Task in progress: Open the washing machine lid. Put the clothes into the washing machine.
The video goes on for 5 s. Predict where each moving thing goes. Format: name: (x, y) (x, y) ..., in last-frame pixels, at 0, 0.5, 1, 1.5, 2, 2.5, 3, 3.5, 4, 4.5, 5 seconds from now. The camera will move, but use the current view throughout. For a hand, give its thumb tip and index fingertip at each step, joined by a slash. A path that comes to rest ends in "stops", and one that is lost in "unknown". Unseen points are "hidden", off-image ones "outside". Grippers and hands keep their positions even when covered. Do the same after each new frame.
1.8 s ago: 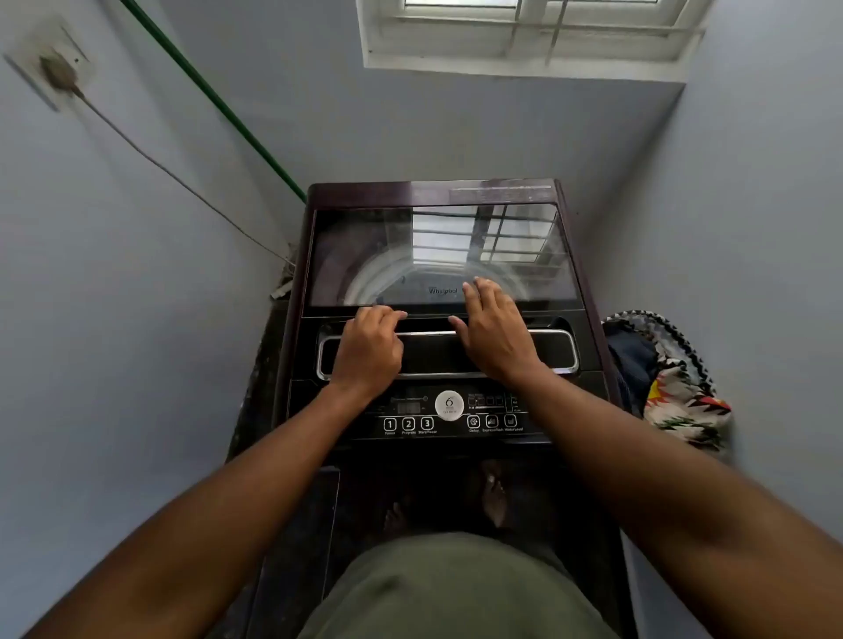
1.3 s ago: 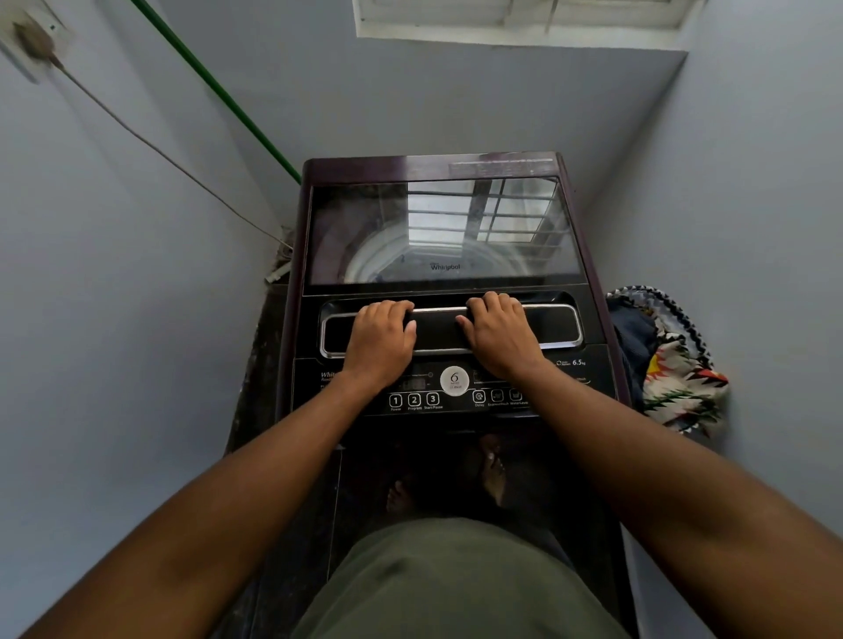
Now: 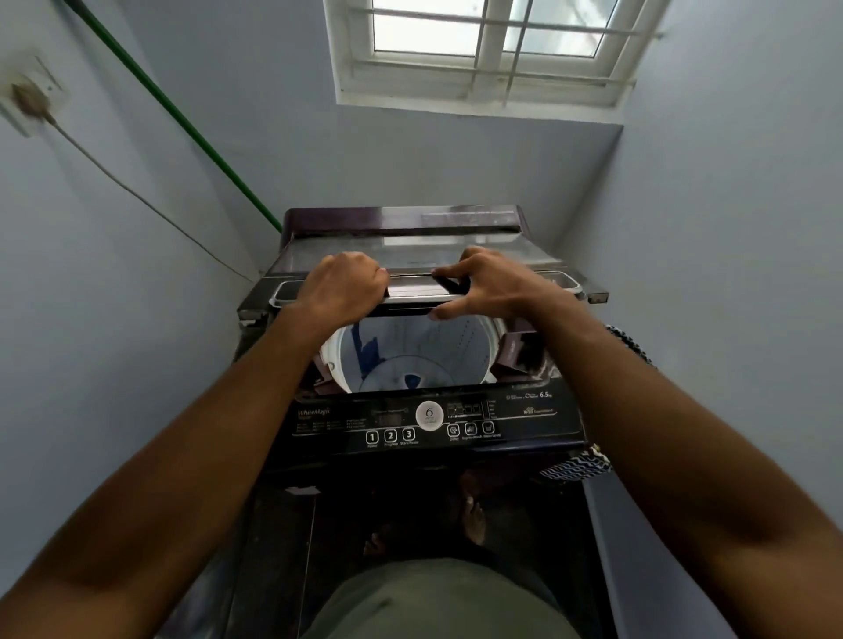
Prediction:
black and glass washing machine lid: (421, 270) (425, 231) (419, 195) (412, 180) (410, 177) (408, 179) (406, 180) (393, 151) stops
left hand: (376, 266)/(368, 286) (409, 198)/(413, 183) (403, 98)/(405, 94) (400, 39)/(394, 45) (379, 27)/(390, 11) (376, 41)/(389, 6) (377, 56)/(387, 11) (413, 121)/(431, 103) (506, 251)/(528, 251) (599, 315)/(617, 322) (618, 357)/(624, 354)
right hand: (432, 312)/(433, 270) (426, 195)/(436, 180) (425, 106)/(432, 97) (430, 53)/(435, 45) (420, 57)/(426, 12) (414, 87)/(422, 11) (427, 101)/(424, 17) (486, 128)/(477, 114) (575, 275)/(571, 262) (644, 336)/(653, 340) (635, 372)/(638, 370)

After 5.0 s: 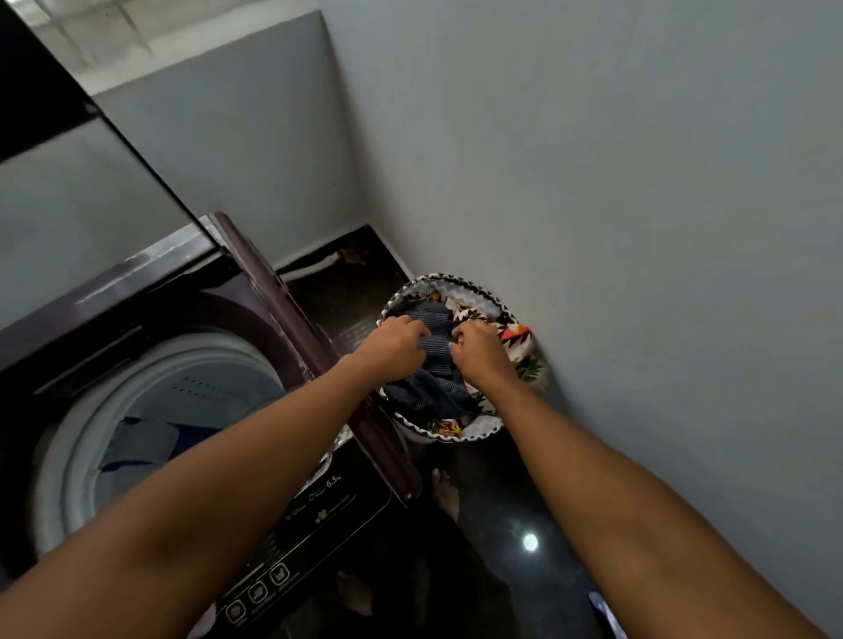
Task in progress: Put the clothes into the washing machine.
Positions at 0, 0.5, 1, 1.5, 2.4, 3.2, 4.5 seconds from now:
dark blue striped garment: (429, 373) (415, 372) (416, 363) (418, 325) (279, 363) (251, 418) (374, 370)
left hand: (416, 350)/(427, 334) (413, 344)/(407, 312) (405, 350)/(397, 302) (429, 317)/(413, 285) (175, 335)/(164, 293) (128, 464)/(92, 426) (303, 387)/(279, 333)
right hand: (451, 343)/(455, 334) (418, 347)/(419, 308) (413, 315)/(425, 306) (410, 249)/(414, 249) (212, 332)/(188, 312) (150, 436)/(145, 405) (296, 353)/(308, 354)

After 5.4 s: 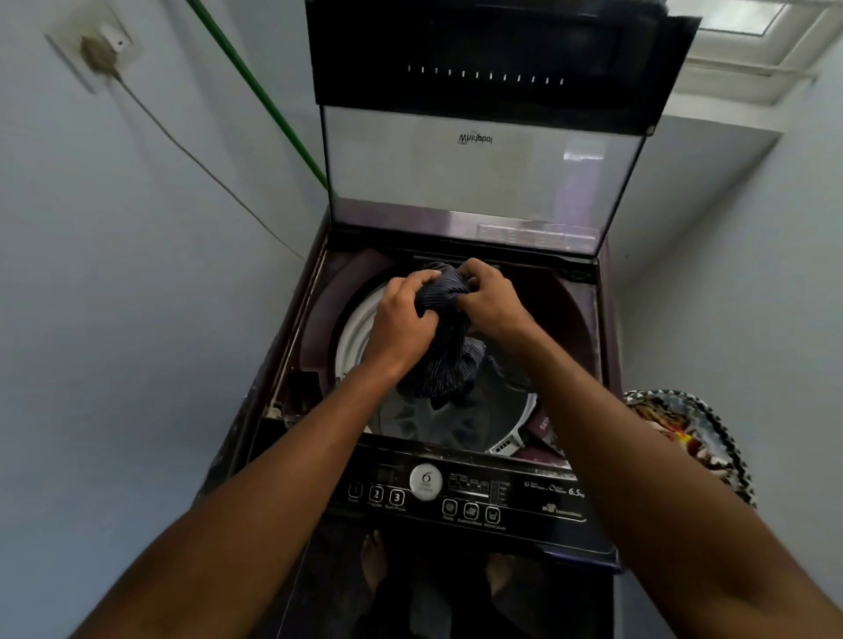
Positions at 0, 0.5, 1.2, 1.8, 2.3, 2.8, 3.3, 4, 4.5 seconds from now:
dark blue striped garment: (445, 336) (444, 379) (446, 387) stops
colorful patterned cloth: (682, 439) (682, 439) (682, 439) (682, 439) (693, 497) (730, 494) (788, 477) (733, 450) (555, 388)
left hand: (428, 313)/(436, 274) (431, 347)/(432, 313) (537, 350)/(556, 329) (704, 452)/(729, 446) (700, 488)/(714, 478) (725, 502)/(749, 435) (813, 418)/(819, 395) (696, 316)/(716, 298) (468, 281)/(463, 252)
right hand: (459, 303)/(455, 288) (450, 342)/(453, 322) (551, 334)/(568, 332) (719, 454)/(732, 454) (680, 525)/(756, 519) (800, 470)/(774, 484) outside/(838, 391) (722, 343)/(719, 358) (502, 310)/(492, 300)

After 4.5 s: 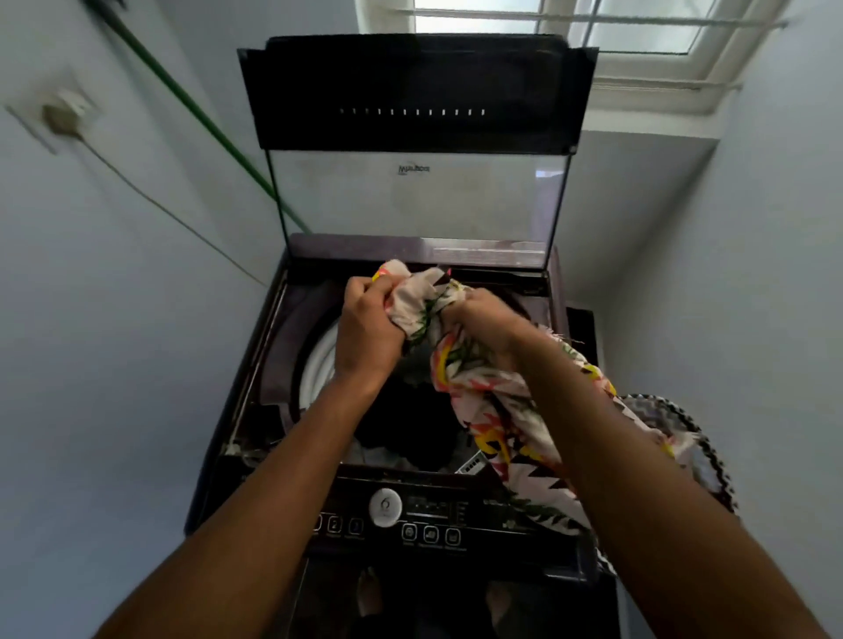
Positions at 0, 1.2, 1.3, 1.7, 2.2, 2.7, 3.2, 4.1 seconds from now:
colorful patterned cloth: (501, 402) (560, 448) (563, 446) (569, 444) (529, 398) (502, 370) (545, 391) (563, 408)
left hand: (407, 303)/(402, 276) (580, 469)/(609, 387) (579, 464)/(609, 389) (578, 416)/(598, 367) (499, 356)/(517, 309) (388, 364)/(400, 310) (464, 382)/(478, 348) (578, 427)/(595, 349)
right hand: (441, 329)/(432, 320) (581, 466)/(581, 395) (580, 465)/(583, 408) (582, 420)/(580, 404) (500, 345)/(497, 333) (393, 339)/(396, 324) (473, 353)/(470, 325) (570, 377)/(574, 374)

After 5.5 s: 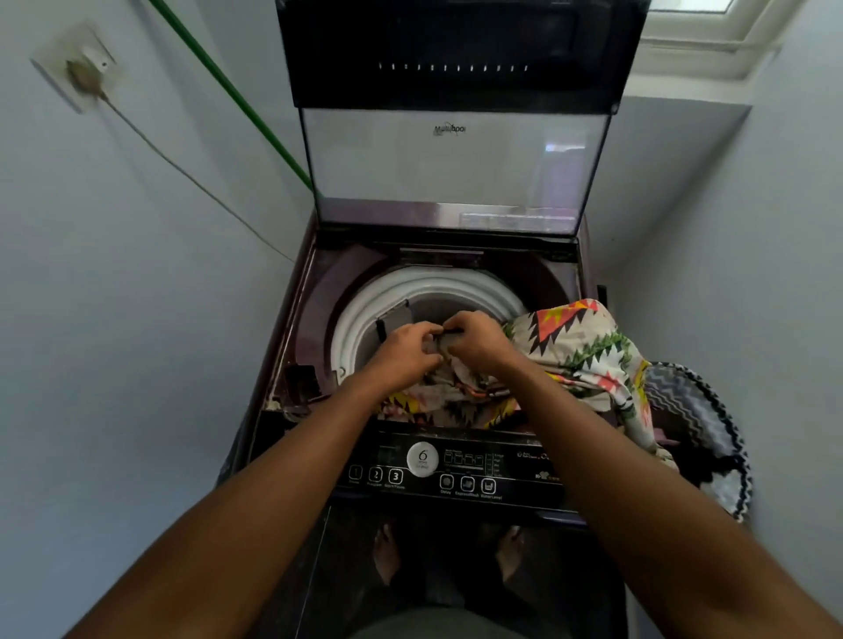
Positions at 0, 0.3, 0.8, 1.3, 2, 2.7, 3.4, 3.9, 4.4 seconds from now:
colorful patterned cloth: (540, 369) (528, 376) (507, 357) (559, 371) (519, 343) (425, 392) (440, 369) stops
left hand: (440, 357)/(441, 327) (520, 359)/(531, 322) (594, 396)/(613, 331) (565, 352)/(573, 294) (423, 317)/(428, 302) (423, 349)/(429, 315) (508, 327)/(514, 305) (604, 345)/(620, 337) (665, 399)/(671, 393)
right hand: (444, 347)/(440, 341) (546, 349)/(568, 296) (565, 368)/(603, 341) (556, 326)/(553, 304) (420, 322)/(421, 311) (424, 337)/(431, 320) (519, 324)/(518, 311) (629, 349)/(622, 344) (653, 425)/(647, 424)

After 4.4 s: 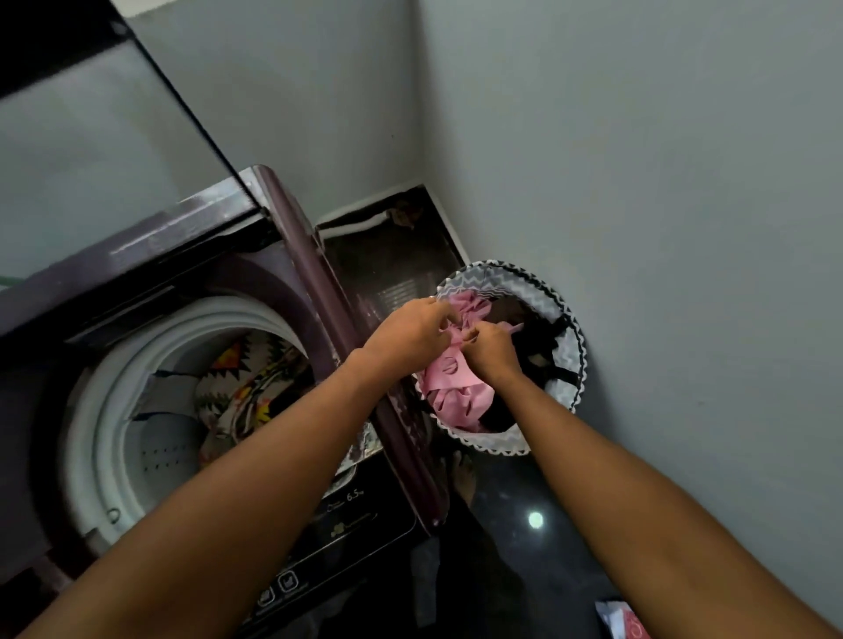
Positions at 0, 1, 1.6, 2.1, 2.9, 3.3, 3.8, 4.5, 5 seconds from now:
pink garment: (458, 372) (464, 353) (458, 366) (356, 368) (231, 396) (304, 389) (383, 379) (334, 386) (165, 416)
left hand: (448, 335)/(455, 322) (452, 332)/(462, 317) (484, 380)/(470, 284) (393, 305)/(364, 261) (150, 389)/(109, 332) (220, 390)/(225, 352) (392, 382)/(397, 327) (260, 312)/(276, 273) (85, 356)/(64, 328)
right hand: (471, 348)/(467, 348) (452, 356)/(459, 366) (464, 329)/(460, 329) (318, 260)/(328, 273) (185, 350)/(186, 352) (249, 345)/(239, 320) (416, 394)/(402, 335) (313, 341)/(285, 319) (116, 375)/(111, 344)

